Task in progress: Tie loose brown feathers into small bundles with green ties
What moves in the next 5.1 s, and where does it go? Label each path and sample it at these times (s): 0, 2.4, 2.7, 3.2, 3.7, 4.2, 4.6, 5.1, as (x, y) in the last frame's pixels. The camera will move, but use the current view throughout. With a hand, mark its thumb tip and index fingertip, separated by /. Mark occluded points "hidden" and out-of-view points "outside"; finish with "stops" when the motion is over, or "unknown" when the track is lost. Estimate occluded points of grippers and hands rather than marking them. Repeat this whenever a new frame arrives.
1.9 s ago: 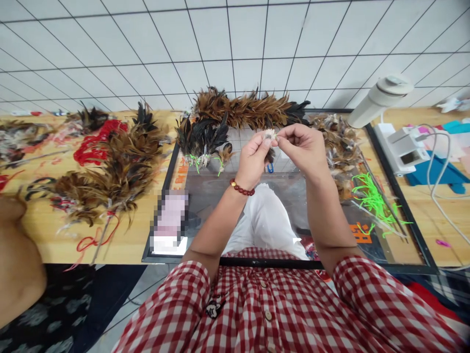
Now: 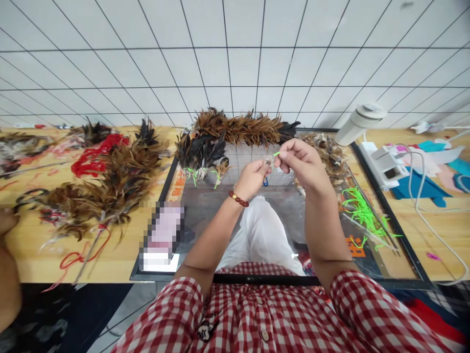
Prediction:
small brown feather bundle: (266, 174) (256, 160) (259, 159) (260, 166) (266, 169) (269, 171) (264, 161) (261, 166)
green tie: (275, 156) (251, 149) (256, 152) (259, 154) (272, 160) (270, 163) (271, 152) (267, 156)
right hand: (278, 151)/(281, 155) (256, 163)/(254, 146) (257, 159)/(264, 160) (267, 150)/(262, 153) (264, 158)/(267, 159) (264, 155)/(267, 159) (270, 145)/(274, 151) (266, 154)/(270, 157)

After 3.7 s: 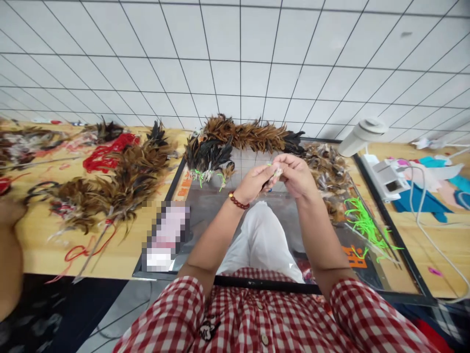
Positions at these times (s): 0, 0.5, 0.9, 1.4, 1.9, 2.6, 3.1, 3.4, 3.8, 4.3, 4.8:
small brown feather bundle: (271, 178) (274, 181) (269, 171) (266, 176) (267, 179) (280, 178) (286, 192) (292, 190) (290, 180) (289, 188) (281, 188)
green tie: (277, 171) (275, 173) (276, 163) (272, 166) (274, 167) (276, 169) (280, 178) (285, 180) (278, 172) stops
left hand: (279, 167)/(270, 185) (281, 163)/(274, 183) (284, 168)/(279, 170) (272, 159)/(269, 161) (274, 161)/(270, 166) (277, 176)/(272, 173) (282, 170)/(277, 178) (286, 176)/(282, 178) (286, 171)/(278, 173) (286, 175)/(278, 175) (281, 169)/(276, 177)
right hand: (270, 168)/(271, 169) (270, 165)/(272, 169) (276, 156)/(278, 162) (270, 164)/(274, 167) (274, 163)/(279, 163) (271, 165)/(282, 167) (275, 167)/(283, 169) (277, 165)/(285, 165) (283, 163)/(285, 156) (277, 171)/(287, 161) (277, 174)/(286, 164)

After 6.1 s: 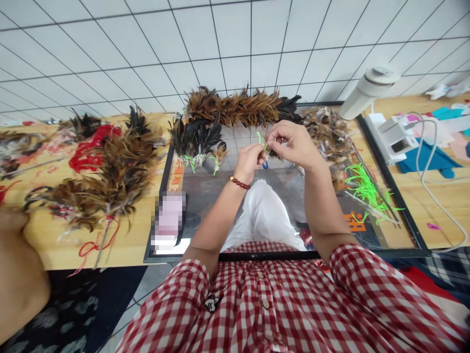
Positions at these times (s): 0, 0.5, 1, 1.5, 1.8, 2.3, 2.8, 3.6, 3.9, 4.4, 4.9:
small brown feather bundle: (267, 154) (264, 150) (263, 148) (258, 146) (249, 141) (241, 122) (252, 137) (250, 141) (245, 154) (217, 151) (224, 153)
green tie: (262, 144) (254, 139) (253, 141) (252, 140) (249, 136) (245, 136) (251, 136) (246, 140) (240, 158) (230, 163) (220, 169)
left hand: (264, 144)/(264, 153) (260, 140)/(261, 143) (262, 138)/(264, 136) (261, 138)/(259, 133) (249, 138)/(251, 131) (243, 137)/(247, 137) (245, 129)/(241, 135) (232, 120)/(228, 133) (241, 143)/(246, 152) (223, 163)/(222, 163) (206, 152)/(209, 148)
right hand: (270, 145)/(269, 147) (263, 157)/(261, 148) (266, 141)/(267, 145) (261, 138)/(263, 143) (255, 139)/(257, 145) (247, 141)/(249, 125) (261, 129)/(263, 136) (253, 134)/(258, 141) (252, 148)/(251, 153) (258, 182)/(255, 180) (254, 203)/(250, 204)

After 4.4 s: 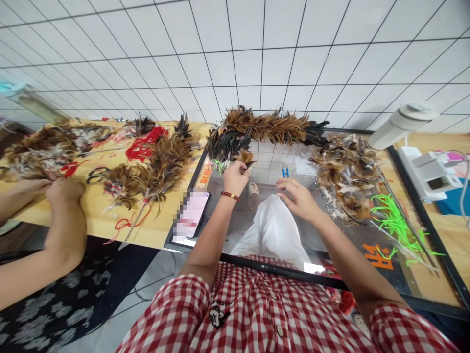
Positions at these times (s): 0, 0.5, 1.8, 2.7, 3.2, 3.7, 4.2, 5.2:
green tie: (256, 171) (246, 174) stops
small bunch of loose brown feathers: hidden hidden (318, 165) (310, 169) (315, 167) (303, 176) (306, 172) (292, 173)
left hand: (247, 171)/(247, 170) (236, 158)/(240, 155) (314, 173)/(314, 170) (305, 174)/(308, 176) (312, 171)/(308, 166) (308, 166)/(305, 168) (310, 168)/(310, 168) (296, 161)/(294, 164)
right hand: (278, 193)/(276, 190) (271, 213)/(267, 212) (320, 160)/(323, 163) (306, 174)/(309, 169) (322, 160)/(324, 168) (305, 168)/(308, 175) (312, 169)/(303, 162) (312, 157)/(310, 158)

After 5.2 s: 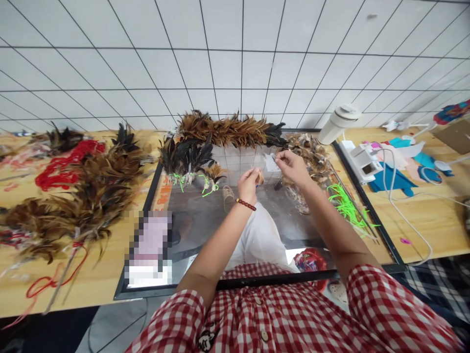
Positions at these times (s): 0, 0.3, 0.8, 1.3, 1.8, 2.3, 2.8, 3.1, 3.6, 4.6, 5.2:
small bunch of loose brown feathers: (259, 178) (266, 176) (257, 175) (258, 174) (259, 174) (262, 176) (274, 187) (274, 185) (279, 181) (267, 186) (263, 182)
left hand: (261, 166)/(259, 169) (267, 167)/(266, 168) (255, 165)/(256, 168) (256, 162)/(257, 168) (258, 162)/(257, 167) (263, 166)/(262, 169) (272, 171)/(273, 171) (279, 170)/(278, 172) (290, 176)/(280, 166) (281, 178)/(274, 180) (264, 158)/(268, 169)
right hand: (275, 160)/(274, 161) (264, 175)/(269, 177) (279, 150)/(282, 150) (275, 160)/(280, 164) (283, 188)/(279, 182) (280, 176)/(275, 175) (283, 188)/(274, 188) (281, 187)/(273, 186) (291, 180)/(283, 175) (274, 173)/(272, 176) (275, 176)/(273, 175)

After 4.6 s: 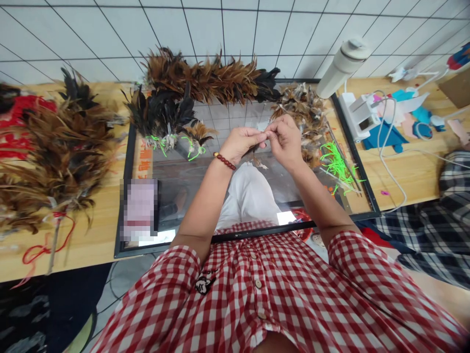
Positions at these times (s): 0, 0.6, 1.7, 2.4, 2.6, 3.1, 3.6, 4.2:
small bunch of loose brown feathers: (256, 145) (252, 142) (247, 140) (254, 150) (256, 149) (236, 131) (254, 149) (246, 148)
left hand: (271, 135)/(264, 138) (253, 112)/(257, 126) (257, 116)/(254, 126) (275, 129)/(269, 137) (277, 126)/(270, 135) (239, 110)/(243, 116) (266, 138)/(262, 143) (265, 132)/(257, 137)
right hand: (263, 128)/(262, 134) (264, 132)/(262, 134) (273, 146)/(280, 145) (273, 126)/(269, 125) (268, 137)/(259, 122) (257, 163)/(259, 159) (269, 147)/(264, 148) (261, 154)/(265, 144)

